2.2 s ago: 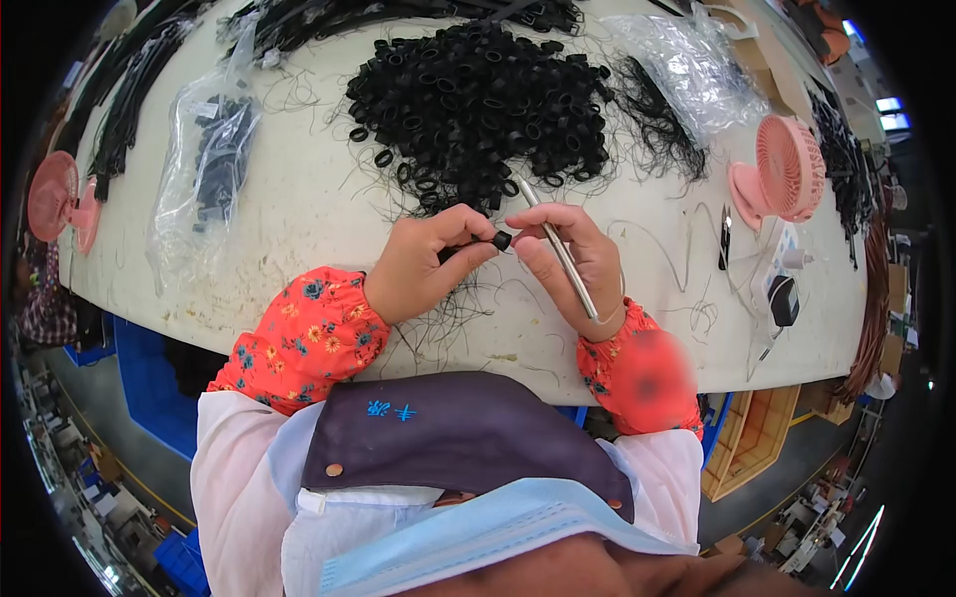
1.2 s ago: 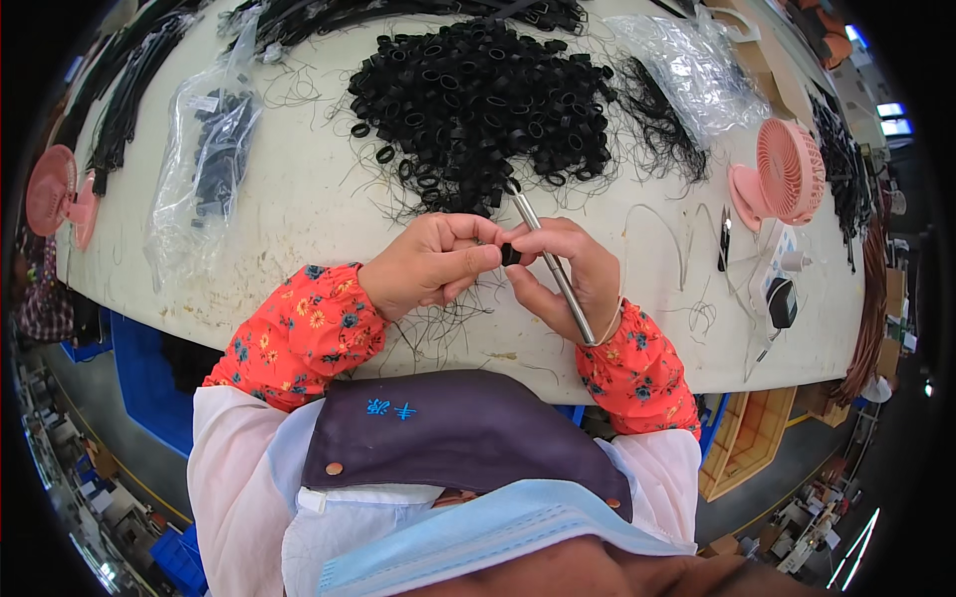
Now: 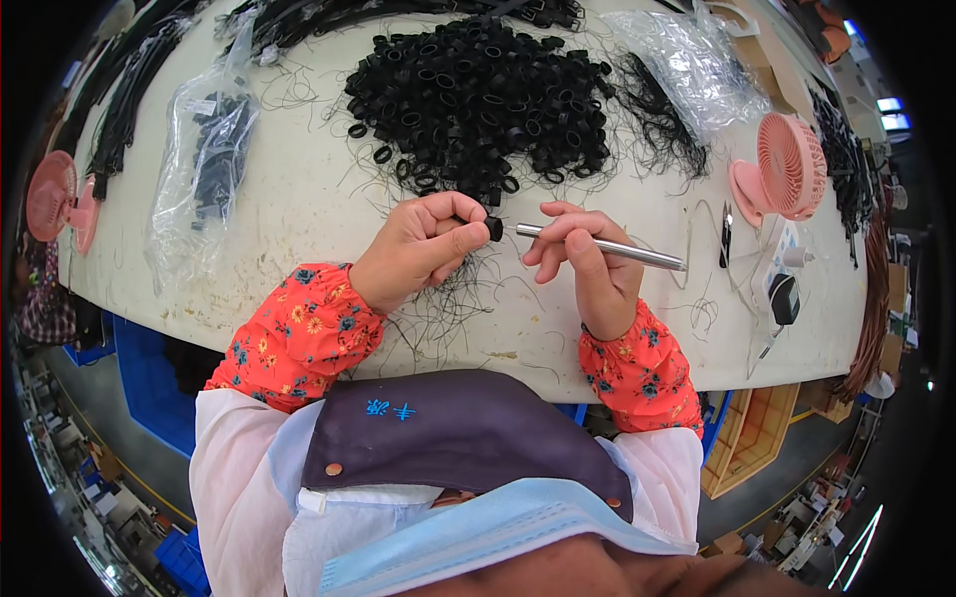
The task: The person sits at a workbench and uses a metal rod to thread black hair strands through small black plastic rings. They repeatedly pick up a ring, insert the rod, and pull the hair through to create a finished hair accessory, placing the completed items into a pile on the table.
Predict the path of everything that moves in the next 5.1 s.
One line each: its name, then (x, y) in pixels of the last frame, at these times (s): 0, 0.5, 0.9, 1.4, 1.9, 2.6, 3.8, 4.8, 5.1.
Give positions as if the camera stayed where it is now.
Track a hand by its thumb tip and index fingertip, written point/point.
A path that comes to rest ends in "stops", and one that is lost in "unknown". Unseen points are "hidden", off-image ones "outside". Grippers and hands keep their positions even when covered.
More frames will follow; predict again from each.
silver metal rod tool with cord: (600, 246) (611, 244) (619, 242) (544, 256) (564, 250) (557, 260) (591, 240) (537, 265) (580, 247)
small black ring: hidden hidden hidden (494, 254) (519, 249) (513, 248) (485, 250) (494, 251) (532, 227)
left hand: (481, 225)/(480, 223) (430, 177)/(444, 182) (460, 261)/(455, 243) (487, 265)/(482, 249) (456, 198)/(469, 199) (495, 259)/(504, 236) (481, 230)/(481, 229) (485, 234)/(484, 229) (475, 222)/(487, 220)

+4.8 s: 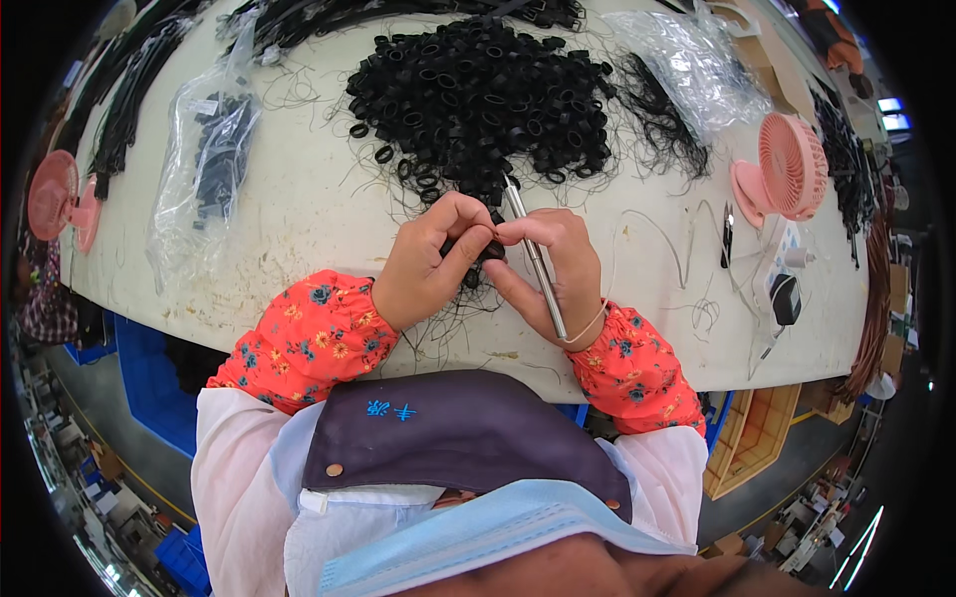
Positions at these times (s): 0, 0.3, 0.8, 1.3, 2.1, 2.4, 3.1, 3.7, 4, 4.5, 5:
silver metal rod tool with cord: (536, 263) (579, 245) (556, 257) (549, 264) (565, 253) (589, 239) (588, 246) (560, 250) (562, 250) (551, 248) (598, 235)
small black ring: (493, 249) (531, 225) (516, 232) (504, 244) (486, 246) (485, 248) (485, 245) (508, 229) (507, 232) (503, 230) (493, 223)
left hand: (484, 232)/(483, 227) (474, 220)/(486, 218) (475, 219)/(496, 195) (486, 235)/(492, 229) (477, 226)/(476, 228) (478, 225)/(476, 228) (477, 221)/(479, 220) (492, 239)/(497, 227) (496, 246)/(491, 245) (490, 240)/(488, 226) (482, 225)/(481, 221)
right hand: (503, 263)/(512, 227) (541, 240)/(553, 209) (537, 241)/(535, 222) (525, 251)/(520, 234) (536, 244)/(532, 220) (570, 231)/(538, 228) (545, 242)/(535, 224) (519, 243)/(533, 214) (517, 244)/(531, 216) (515, 246)/(525, 213) (581, 225)/(549, 223)

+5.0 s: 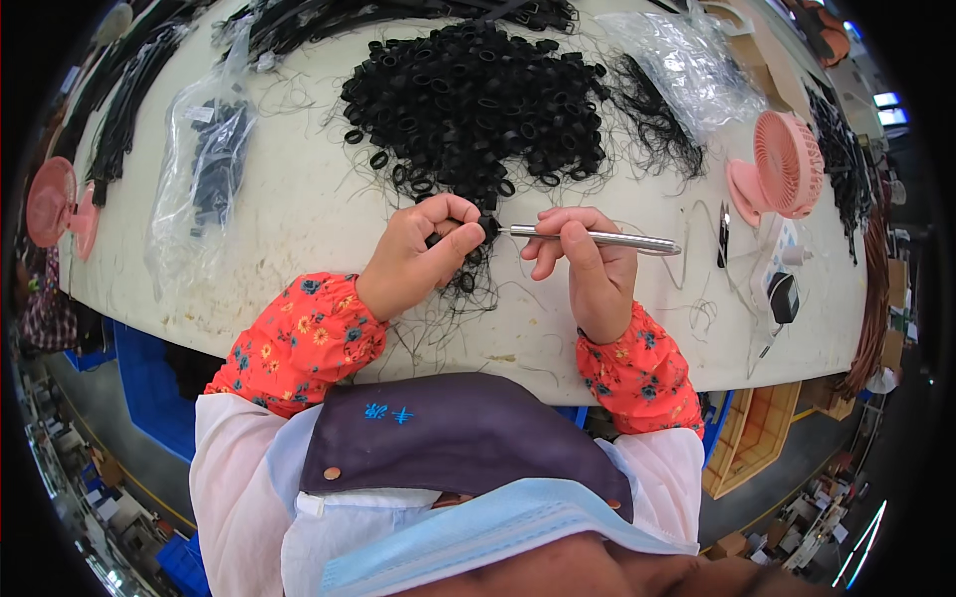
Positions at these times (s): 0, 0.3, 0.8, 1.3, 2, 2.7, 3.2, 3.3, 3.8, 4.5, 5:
silver metal rod tool with cord: (593, 237) (592, 237) (546, 251) (559, 251) (550, 253) (589, 243) (562, 238) (535, 239) (543, 248) (557, 274) (552, 256)
small black ring: (488, 227) (491, 228) (503, 245) (517, 233) (494, 245) (489, 229) (446, 188) (437, 190) hidden hidden hidden
small black ring: hidden hidden hidden hidden hidden hidden (490, 229) (490, 228) (505, 231) (511, 257) (511, 238)
left hand: (478, 229)/(476, 225) (480, 233)/(478, 229) (486, 255)/(490, 241) (465, 218)/(485, 193) (486, 246)/(488, 244) (475, 228)/(475, 227) (438, 189)/(442, 189) (427, 184)/(434, 186) (456, 206)/(457, 214) (449, 200)/(471, 202) (423, 176)/(445, 189)
right hand: (575, 228)/(544, 226) (576, 228)/(543, 226) (506, 261)/(510, 227) (520, 250)/(530, 221) (516, 262)/(518, 224) (567, 235)/(537, 233) (539, 227)/(534, 207) (519, 234)/(515, 212) (521, 242)/(516, 222) (530, 266)/(522, 253) (528, 248)/(520, 230)

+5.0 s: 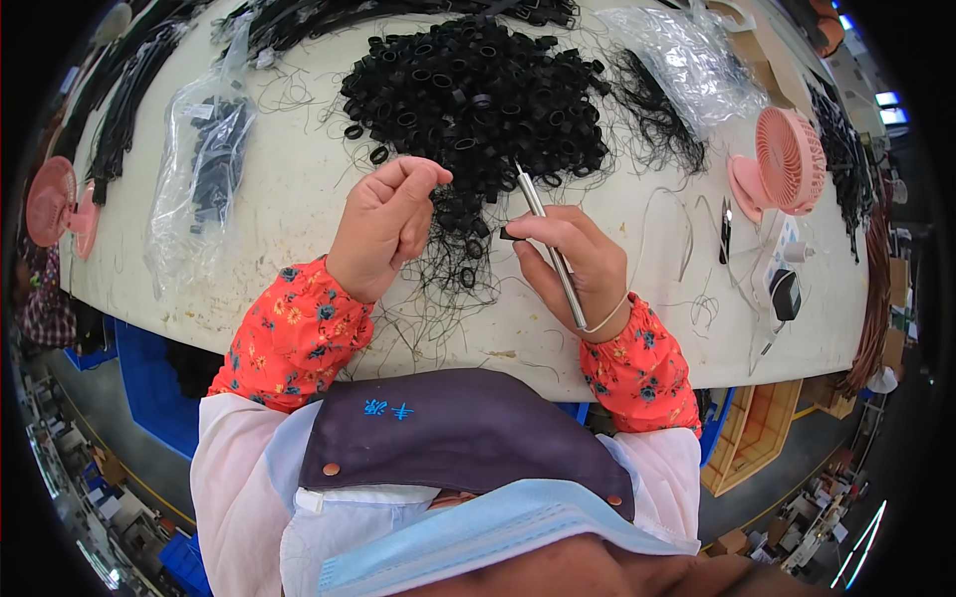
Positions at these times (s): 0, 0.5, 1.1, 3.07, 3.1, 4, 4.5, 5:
silver metal rod tool with cord: (553, 251) (553, 248) (533, 251) (517, 273) (522, 271) (571, 228) (567, 231) (580, 238)
small black ring: (511, 233) hidden hidden hidden hidden (509, 232) (519, 226) (530, 229)
left hand: (422, 171)/(444, 184) (468, 215)/(481, 215) (428, 169)/(457, 178) (478, 185)/(528, 207) (479, 184)/(529, 205) (465, 177)/(476, 187) (479, 194)/(493, 190) (476, 191)/(492, 196)
right hand: (529, 243)/(521, 224) (526, 237)/(523, 221) (475, 284)/(505, 250) (500, 272)/(490, 275) (503, 268)/(496, 271) (545, 232)/(551, 223) (536, 236)/(542, 224) (545, 238)/(544, 222)

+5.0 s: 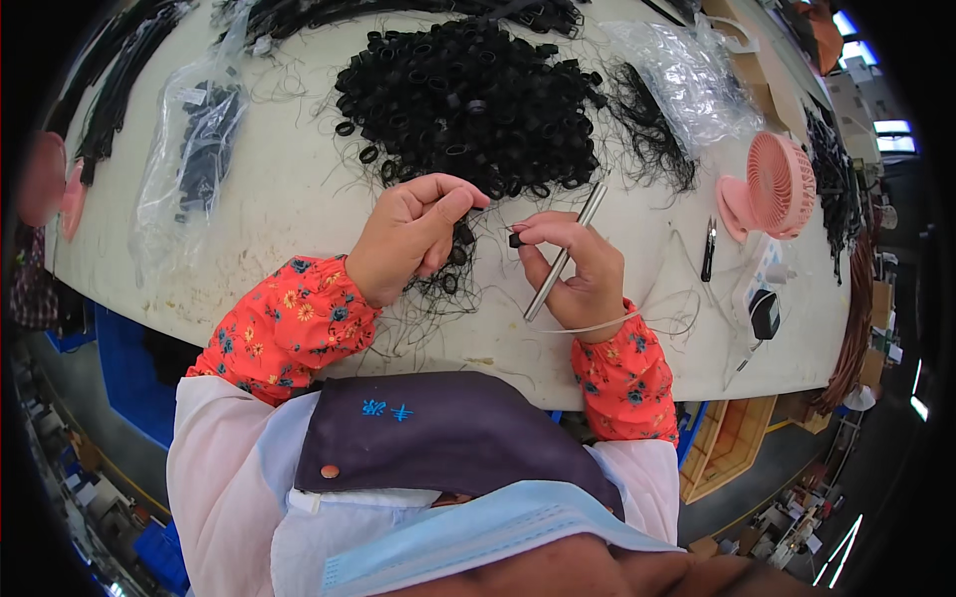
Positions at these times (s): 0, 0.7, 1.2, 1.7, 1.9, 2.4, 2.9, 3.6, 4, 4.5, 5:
silver metal rod tool with cord: (566, 251) (548, 255) (618, 321) (653, 344) (640, 354) (649, 341) (650, 351) (633, 329) (547, 263) (555, 273) (565, 259)
small black ring: (517, 239) (498, 246) (485, 246) (478, 241) (479, 241) (480, 243) (477, 240) (479, 239) (487, 245) (494, 263) (510, 241)
left hand: (465, 197)/(481, 203) (484, 260)/(499, 221) (480, 232)/(481, 233) (472, 227)/(476, 229) unknown
right hand: (531, 248)/(532, 233) (516, 256)/(514, 235) (556, 333)/(569, 314) (606, 445)/(633, 454) (593, 444)/(615, 456) (603, 433)/(621, 443) (583, 441)/(605, 444) (624, 402)/(597, 377) (504, 260)/(509, 242) (504, 270)/(519, 256) (520, 250)/(530, 235)

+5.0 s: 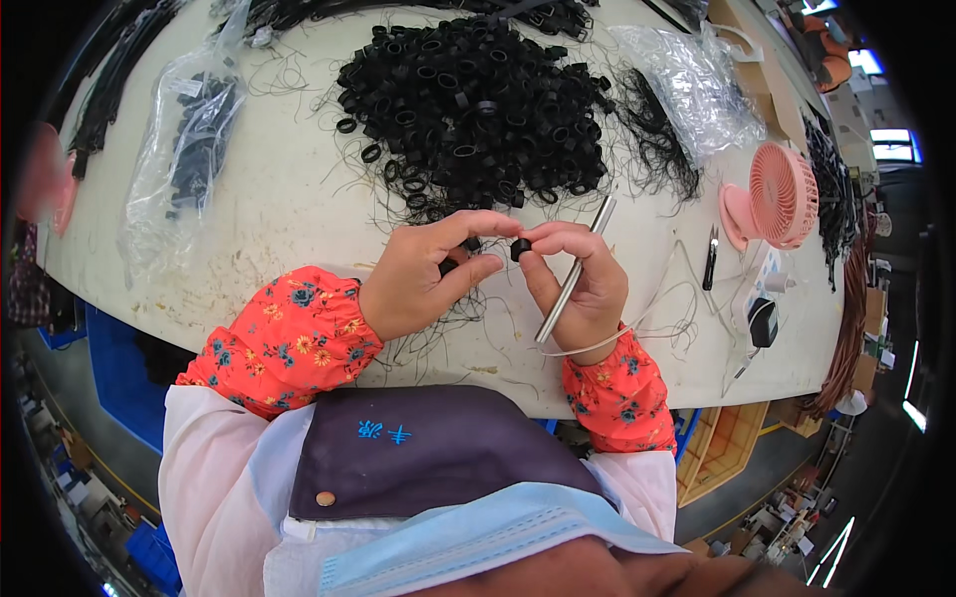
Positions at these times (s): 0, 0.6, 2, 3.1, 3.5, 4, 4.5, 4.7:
silver metal rod tool with cord: (575, 269) (558, 277) (589, 263) (553, 286) (541, 284) (589, 265) (590, 274) (533, 283)
small black ring: (520, 249) (505, 262) (482, 261) (505, 266) (488, 262) (483, 263) (481, 259) (488, 263)
left hand: (492, 252)/(510, 220) (490, 257)/(494, 253) (480, 238)/(477, 237) (488, 254)/(494, 254) (482, 239)/(482, 245) (480, 241)/(480, 243) (480, 234)/(481, 235) (481, 239)/(481, 235)
right hand: (529, 258)/(541, 244) (516, 266)/(527, 256) (573, 253)/(532, 248) (520, 273)/(526, 251) (512, 274)/(519, 241) (563, 254)/(531, 252) (548, 261)/(532, 246) (502, 272)/(511, 246)

